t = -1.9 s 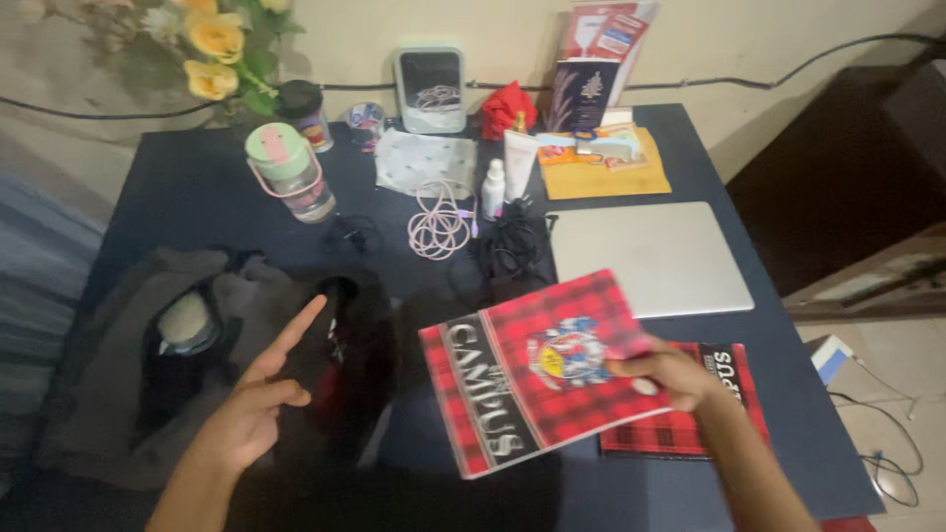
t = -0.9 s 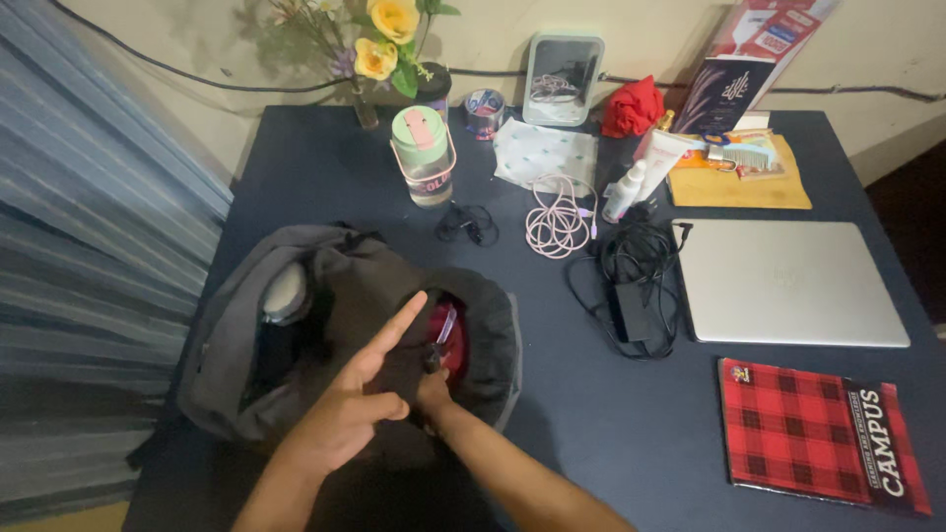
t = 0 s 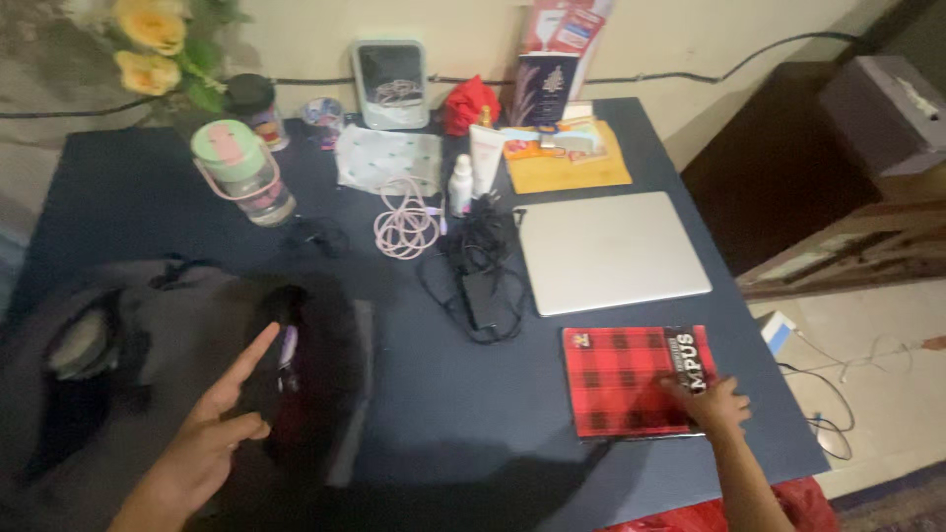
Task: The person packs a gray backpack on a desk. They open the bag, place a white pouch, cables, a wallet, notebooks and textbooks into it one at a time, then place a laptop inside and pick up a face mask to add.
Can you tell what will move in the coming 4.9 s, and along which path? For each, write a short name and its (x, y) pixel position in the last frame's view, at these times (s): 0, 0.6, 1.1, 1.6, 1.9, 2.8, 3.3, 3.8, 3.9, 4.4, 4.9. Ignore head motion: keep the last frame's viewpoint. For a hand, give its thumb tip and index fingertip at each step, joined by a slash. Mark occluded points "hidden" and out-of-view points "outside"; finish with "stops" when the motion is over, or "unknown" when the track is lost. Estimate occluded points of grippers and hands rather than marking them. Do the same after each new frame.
red plaid Campus notebook: (640, 380) (667, 383) (543, 377) (325, 374) (299, 369) hidden hidden hidden hidden hidden hidden
gray backpack: (177, 384) (217, 385) (185, 397) (134, 408) (103, 411) (53, 418) (127, 394) (183, 362) (183, 362) (190, 364) (246, 336)
left hand: (265, 429)/(275, 331) (307, 416)/(309, 332) (284, 426)/(287, 332) (236, 454)/(256, 334) (168, 471)/(203, 344) (185, 444)/(215, 320) (308, 368)/(289, 275) (346, 403)/(347, 366) (346, 400)/(346, 368) (352, 407)/(348, 384) (347, 373)/(340, 349)
right hand: (661, 383)/(730, 378) (721, 398)/(718, 386) (601, 359)/(586, 337) (314, 379)/(307, 370) (275, 414)/(299, 375) (272, 409)/(279, 379) (387, 328)/(375, 320) (470, 276)/(461, 268) (453, 260)/(444, 252) (507, 229)/(503, 237) (653, 277)/(709, 266)

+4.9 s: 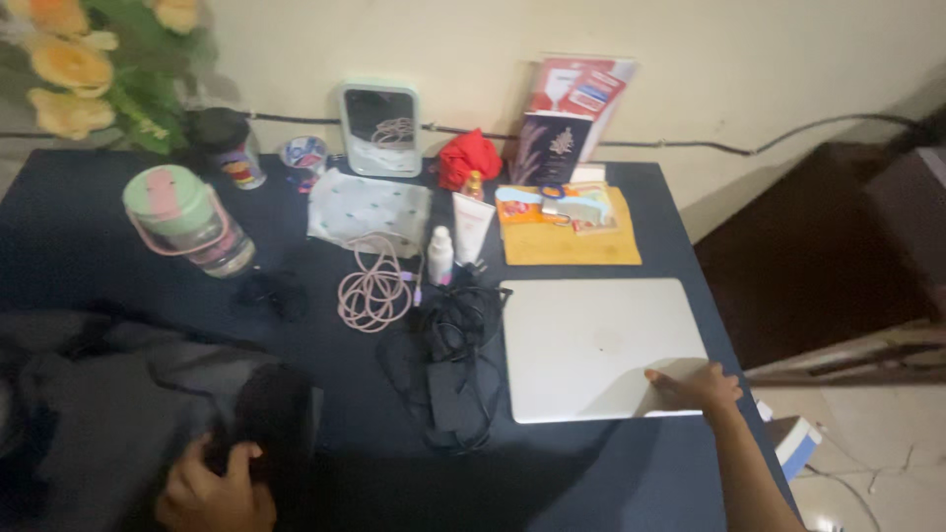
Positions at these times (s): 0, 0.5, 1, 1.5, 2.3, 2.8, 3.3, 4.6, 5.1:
silver laptop: (606, 347) (607, 350) (620, 354) (642, 388) (412, 370) (402, 420) (275, 491) hidden hidden
gray backpack: (140, 429) (197, 422) (197, 422) (197, 422) (38, 495) outside outside outside (33, 496)
left hand: (257, 486)/(255, 452) (546, 376)/(504, 360) (551, 370)/(500, 358) (533, 337)/(513, 332) (257, 511)/(236, 498) outside outside outside outside
right hand: (649, 380)/(716, 373) (666, 385)/(717, 367) (709, 388)/(712, 365) (745, 461)/(759, 447) (517, 430)/(515, 428) (514, 463)/(529, 449) (382, 495)/(383, 488) (231, 470)/(231, 476) outside

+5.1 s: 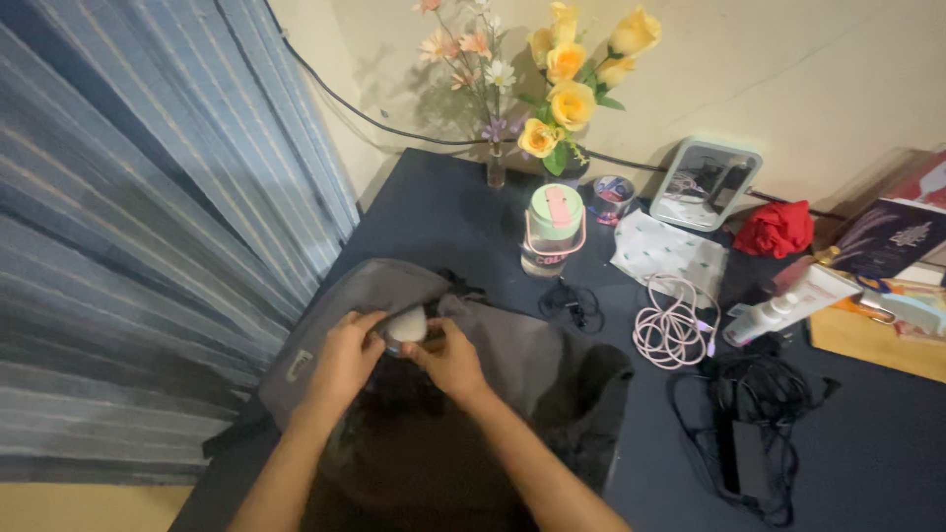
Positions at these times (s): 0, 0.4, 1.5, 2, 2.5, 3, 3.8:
gray backpack: (443, 406) (443, 393) (432, 391) (439, 377) (467, 335) (476, 321) (441, 318)
white patterned face mask: (668, 257) (668, 257) (668, 257) (668, 257) (668, 257) (666, 263) (678, 217)
left hand: (376, 334)/(383, 309) (388, 335)/(397, 315) (427, 345)/(434, 326) (528, 325)/(528, 305) (562, 370)/(557, 359) (564, 365)/(549, 355) (555, 386)/(554, 361)
right hand: (402, 347)/(423, 326) (382, 348)/(401, 323) (476, 354)/(459, 330) (568, 423)/(555, 362) (710, 287)/(720, 274) (698, 286)/(727, 265) (719, 254)/(733, 249)

